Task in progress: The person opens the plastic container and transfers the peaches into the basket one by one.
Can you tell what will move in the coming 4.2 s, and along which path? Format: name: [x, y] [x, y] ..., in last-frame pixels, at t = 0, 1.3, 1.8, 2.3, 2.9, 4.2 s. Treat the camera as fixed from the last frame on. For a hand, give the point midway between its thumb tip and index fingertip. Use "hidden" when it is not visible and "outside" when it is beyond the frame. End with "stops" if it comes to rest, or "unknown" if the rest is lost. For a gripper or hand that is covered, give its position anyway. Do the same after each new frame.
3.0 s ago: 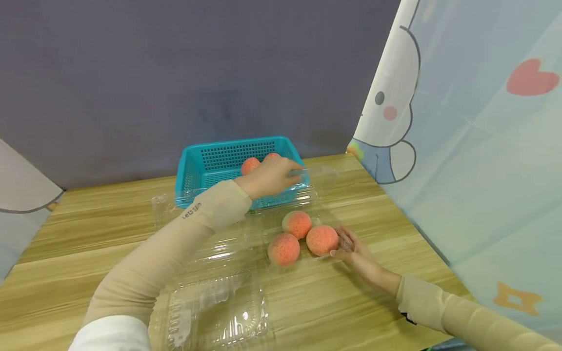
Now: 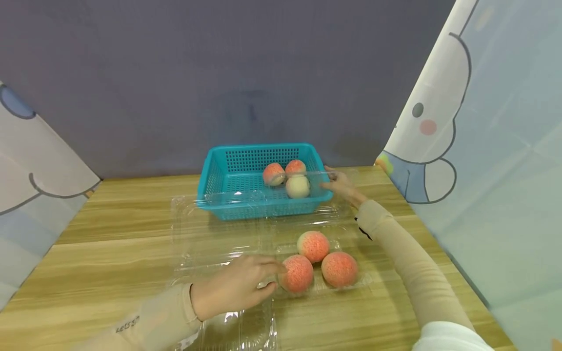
pink peach: [296, 274] [300, 273] [297, 272] [296, 269] [297, 261] [238, 204]
left hand: [280, 286] [309, 282] [305, 283] [303, 286] [303, 275] [242, 213]

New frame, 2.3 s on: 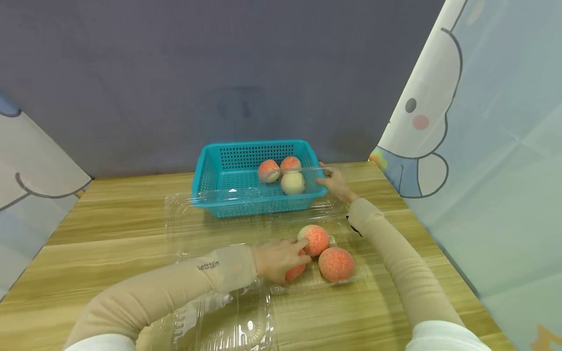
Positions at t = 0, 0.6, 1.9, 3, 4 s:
pink peach: [292, 265] [294, 257] [233, 201] [227, 159] [241, 168]
left hand: [299, 282] [299, 270] [238, 210] [231, 163] [246, 171]

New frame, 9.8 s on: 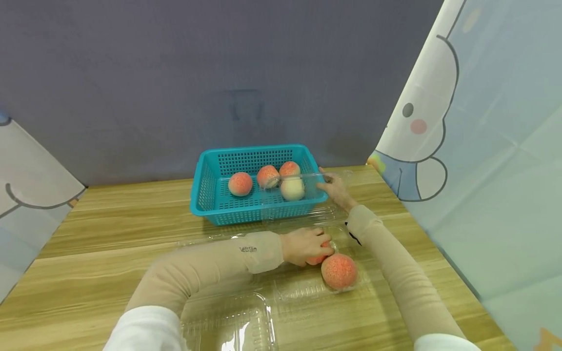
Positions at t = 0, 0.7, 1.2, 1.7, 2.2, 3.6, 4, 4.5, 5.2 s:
pink and yellow peach: [316, 251] [313, 250] [310, 246] [305, 242] [298, 241] [238, 218] [226, 208] [224, 197] [227, 188]
left hand: [320, 264] [318, 264] [317, 259] [313, 255] [307, 253] [244, 225] [233, 214] [228, 202] [232, 189]

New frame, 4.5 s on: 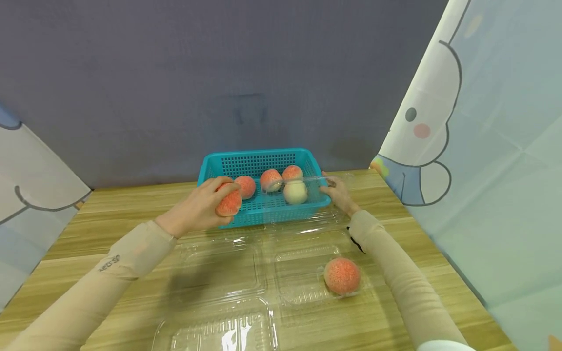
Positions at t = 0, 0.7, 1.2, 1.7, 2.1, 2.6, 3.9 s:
pink and yellow peach: [227, 200] [230, 191] [236, 191] [239, 194] [236, 198] [230, 200] [232, 201]
left hand: [231, 205] [236, 192] [241, 193] [244, 197] [242, 198] [235, 203] [234, 203]

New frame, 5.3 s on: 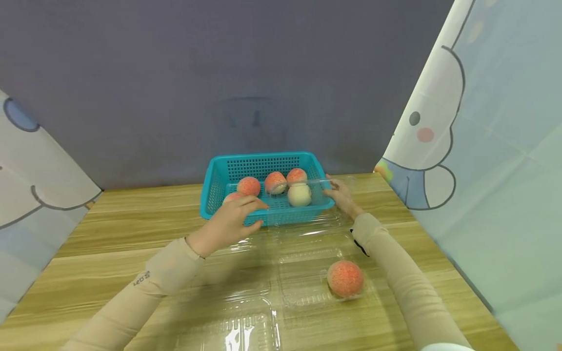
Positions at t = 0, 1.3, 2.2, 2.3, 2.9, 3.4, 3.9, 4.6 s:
pink peach: [345, 279] [348, 280] [342, 279] [342, 279] [335, 279] [335, 273] [329, 259] [301, 254]
left hand: [262, 220] [363, 292] [354, 296] [354, 295] [340, 295] [341, 294] [339, 273] [312, 267]

